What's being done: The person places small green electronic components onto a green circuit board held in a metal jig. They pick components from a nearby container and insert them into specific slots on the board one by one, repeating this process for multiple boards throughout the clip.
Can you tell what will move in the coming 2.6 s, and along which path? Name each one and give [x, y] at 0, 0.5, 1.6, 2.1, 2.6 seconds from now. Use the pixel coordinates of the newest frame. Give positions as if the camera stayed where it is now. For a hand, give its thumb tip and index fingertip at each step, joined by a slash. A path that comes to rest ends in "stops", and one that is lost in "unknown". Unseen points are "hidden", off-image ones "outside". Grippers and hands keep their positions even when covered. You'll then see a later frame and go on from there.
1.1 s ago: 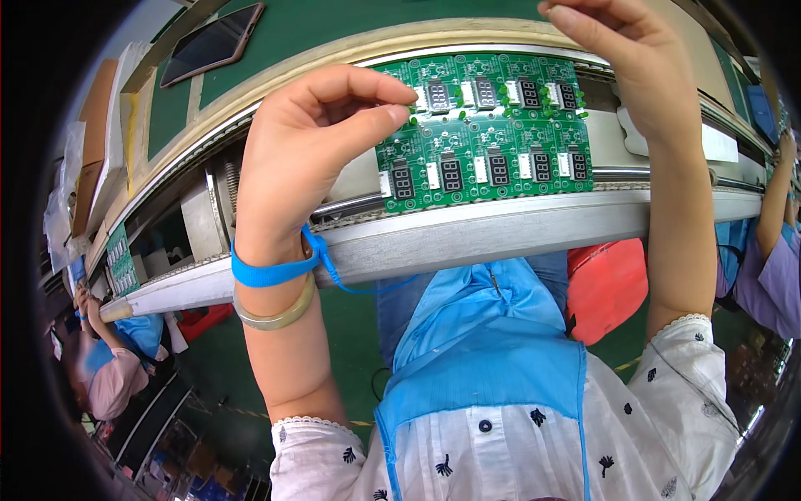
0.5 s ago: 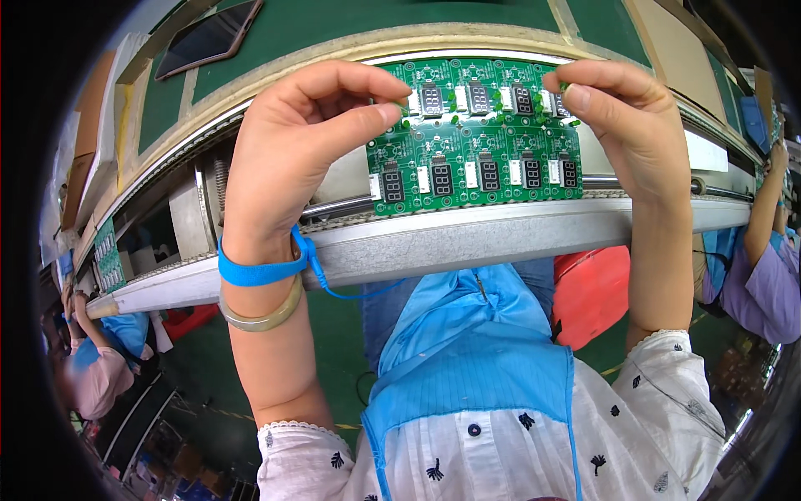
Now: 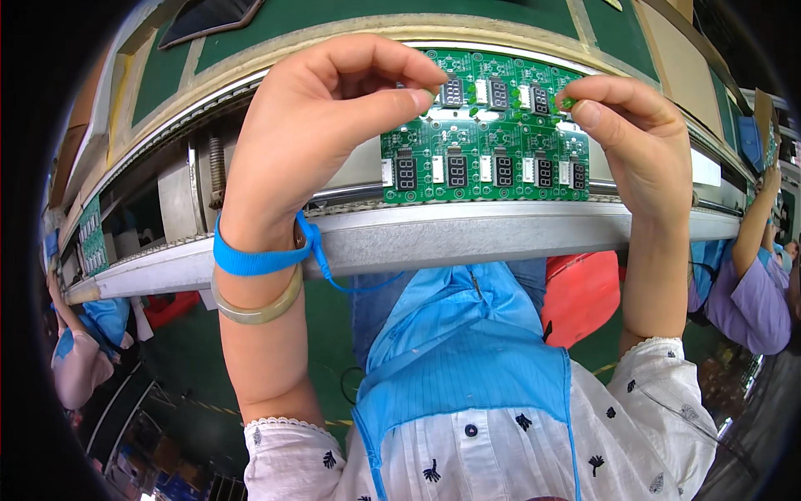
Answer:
small green LED: [567, 105] [504, 143] [483, 160] hidden hidden
left hand: [421, 106]/[431, 79] [427, 95]/[435, 78] stops
right hand: [576, 114]/[563, 88] [522, 150]/[506, 117] [510, 160]/[474, 127] [505, 157]/[464, 120] [508, 155]/[471, 122]

